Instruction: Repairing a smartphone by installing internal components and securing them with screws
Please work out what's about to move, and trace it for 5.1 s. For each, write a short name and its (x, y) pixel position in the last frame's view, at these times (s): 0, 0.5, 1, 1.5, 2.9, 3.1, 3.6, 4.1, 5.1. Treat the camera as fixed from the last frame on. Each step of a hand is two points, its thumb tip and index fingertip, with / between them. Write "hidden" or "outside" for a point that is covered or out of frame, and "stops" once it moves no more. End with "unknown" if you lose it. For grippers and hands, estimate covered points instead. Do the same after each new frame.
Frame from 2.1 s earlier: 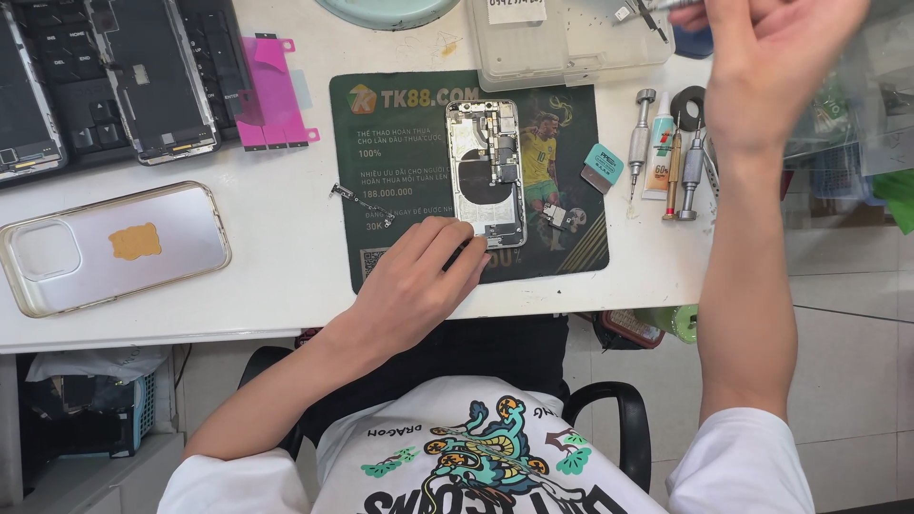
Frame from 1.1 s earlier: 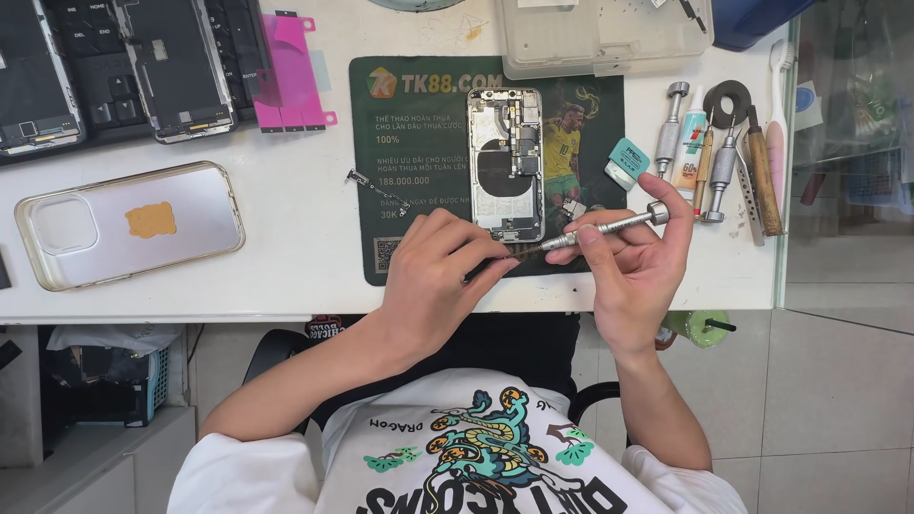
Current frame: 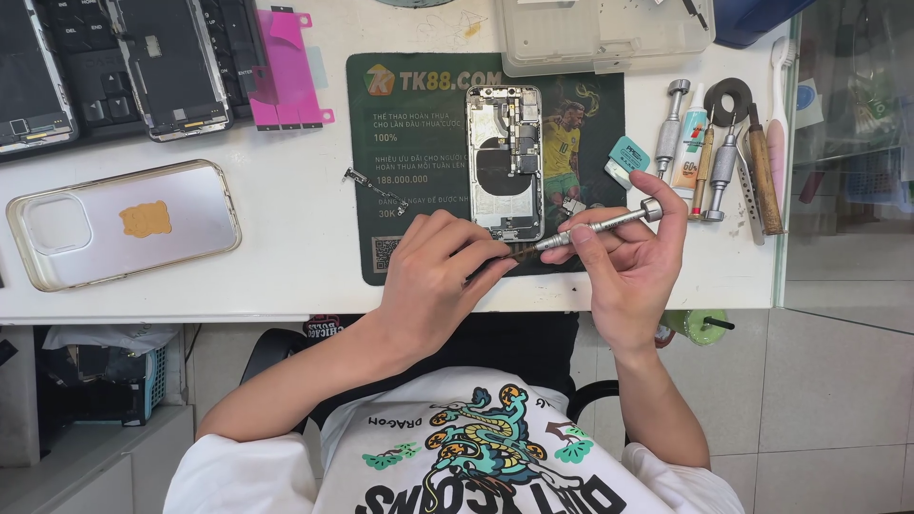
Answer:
silver precision screwdriver: (593, 228) (651, 225) (588, 217) (589, 213) (555, 233) (551, 232) stops
left hand: (513, 257)/(503, 248) (506, 245)/(499, 238) (503, 236)/(506, 231) (502, 235)/(505, 232) (500, 239)/(508, 230) stops
right hand: (578, 226)/(631, 184) (625, 213)/(739, 181) (563, 213)/(643, 174) (567, 210)/(637, 179) (545, 235)/(550, 215) (536, 233)/(546, 218) (537, 241)/(552, 226) stops

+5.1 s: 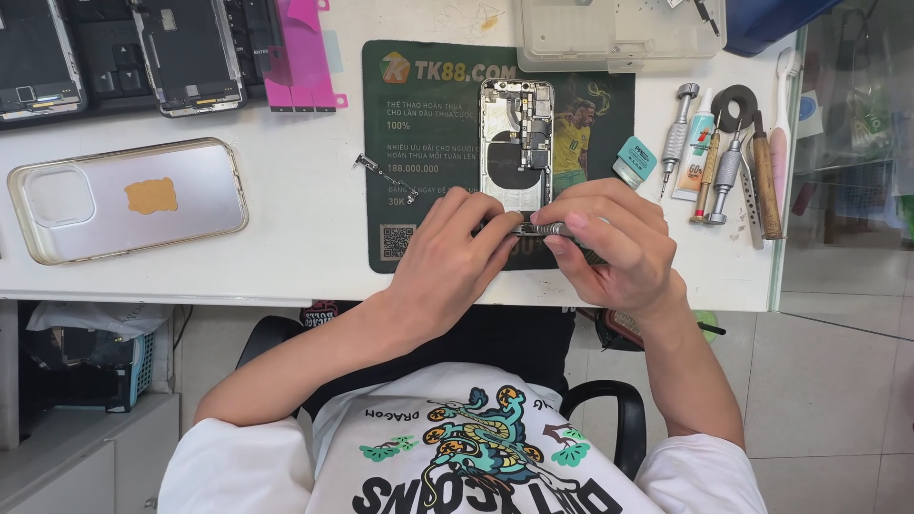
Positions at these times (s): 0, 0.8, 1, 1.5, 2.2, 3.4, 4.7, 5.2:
silver precision screwdriver: (561, 228) (614, 217) (608, 222) (596, 238) (565, 225) (560, 229) (574, 224) (575, 212)
small metal phone component: hidden (581, 205) (579, 203) (566, 217) (527, 219) stops
right hand: (552, 232)/(566, 214) (593, 216)/(599, 203) (595, 213)/(593, 207) (570, 222)/(567, 206) (555, 216)/(541, 207) (544, 229)/(532, 218) (544, 237)/(547, 225) (536, 229)/(547, 214)

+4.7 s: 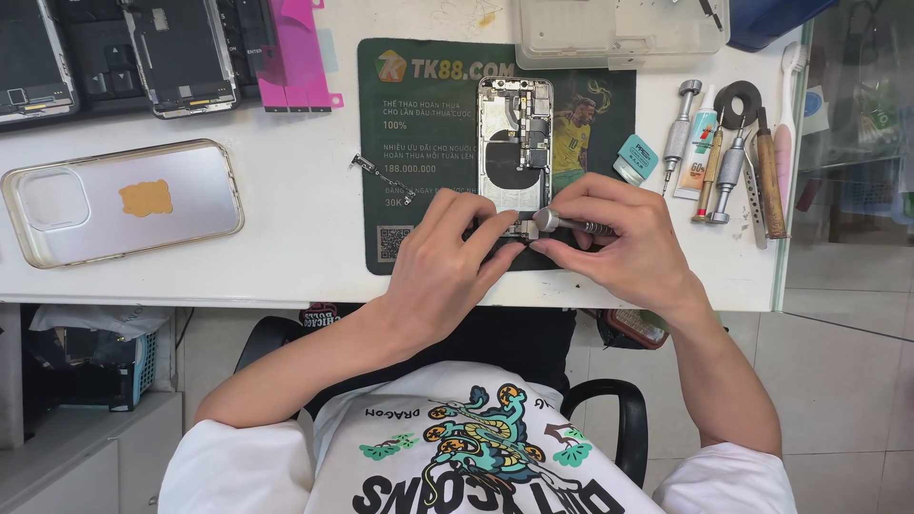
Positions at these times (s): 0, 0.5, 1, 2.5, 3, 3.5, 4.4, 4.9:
silver precision screwdriver: (574, 224) (575, 211) (577, 206) (560, 246) (555, 255) stops
left hand: (511, 238)/(510, 221) (504, 229)/(508, 225) (499, 233)/(509, 228) (489, 229)/(511, 227) (488, 230)/(513, 226) (502, 230)/(512, 221) (490, 229)/(503, 226) (492, 233)/(511, 227)

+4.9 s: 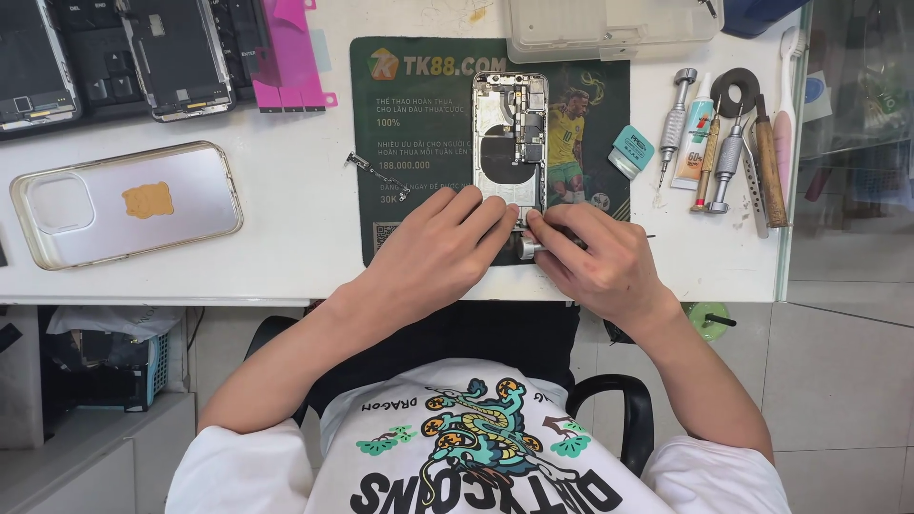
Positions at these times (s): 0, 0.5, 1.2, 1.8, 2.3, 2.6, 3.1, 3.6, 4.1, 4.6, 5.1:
silver precision screwdriver: (543, 248) (549, 245) hidden hidden hidden (619, 170) (600, 195) (601, 214) stops
left hand: (486, 227)/(506, 221) (475, 240)/(489, 233) (487, 248)/(480, 241) (486, 245)/(486, 241) (481, 231)/(483, 225) (520, 251)/(502, 219) (508, 240)/(503, 236) (490, 237)/(492, 243) (489, 237)/(492, 237) (492, 237)/(492, 238) (497, 241)/(493, 239)
right hand: (542, 220)/(532, 227) (553, 220)/(538, 224) outside unknown

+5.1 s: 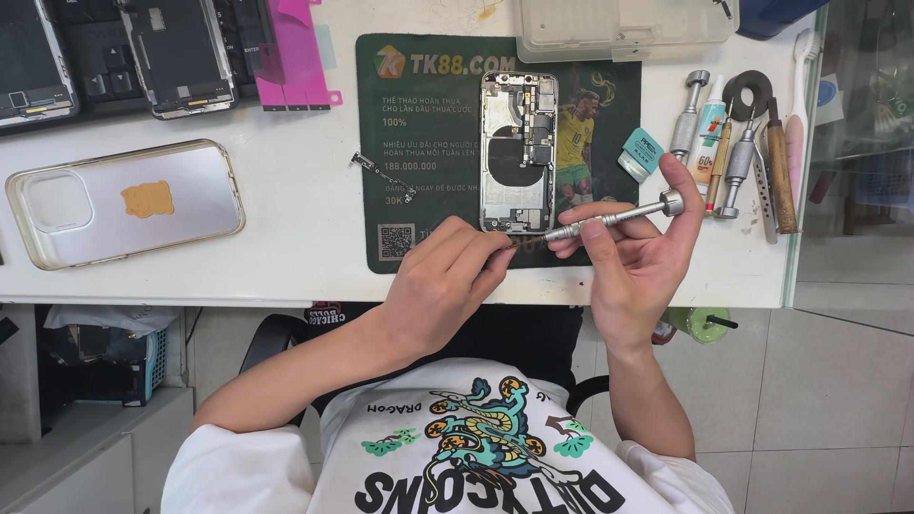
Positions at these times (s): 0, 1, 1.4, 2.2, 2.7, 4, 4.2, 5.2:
silver precision screwdriver: (611, 218) (588, 222) (583, 219) (623, 189) (618, 185) (602, 203) (598, 202) (545, 224)
left hand: (507, 245)/(503, 243) (495, 230)/(497, 217) (495, 230)/(498, 220) (524, 239)/(511, 231) (524, 238)/(510, 239) (504, 226)/(493, 218) (506, 226)/(493, 222) (497, 231)/(501, 228)
right hand: (588, 216)/(663, 164) (564, 226)/(653, 180) (561, 225)/(635, 176) (594, 176)/(693, 120) (584, 178)/(677, 119) (558, 199)/(655, 158) (556, 197)/(646, 155) (527, 225)/(546, 202)

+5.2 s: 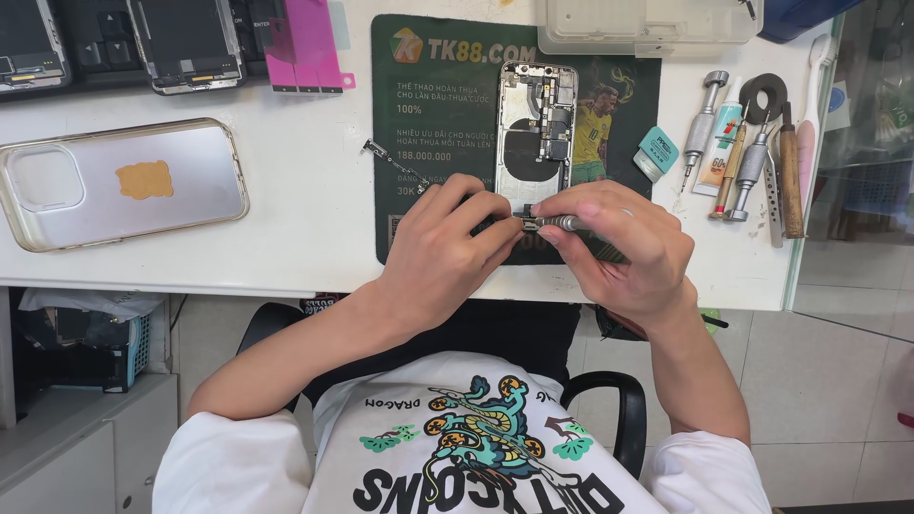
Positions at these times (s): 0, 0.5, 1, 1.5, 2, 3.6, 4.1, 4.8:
silver precision screwdriver: (568, 223) (557, 231) (554, 232) (553, 238) (551, 234) (699, 223) (694, 227) (636, 211)
left hand: (510, 226)/(514, 224) (516, 227)/(516, 216) (516, 227)/(518, 218) (517, 227)/(517, 218) (517, 227)/(516, 219) (460, 36)/(461, 51) (513, 27)/(517, 2) (574, 164)/(573, 155)
right hand: (547, 222)/(576, 200) (558, 233)/(561, 233) (545, 230)/(555, 224) (552, 235)/(555, 233) (552, 238)/(548, 237) (659, 214)/(802, 193) (659, 212)/(788, 195) (570, 211)/(595, 163)

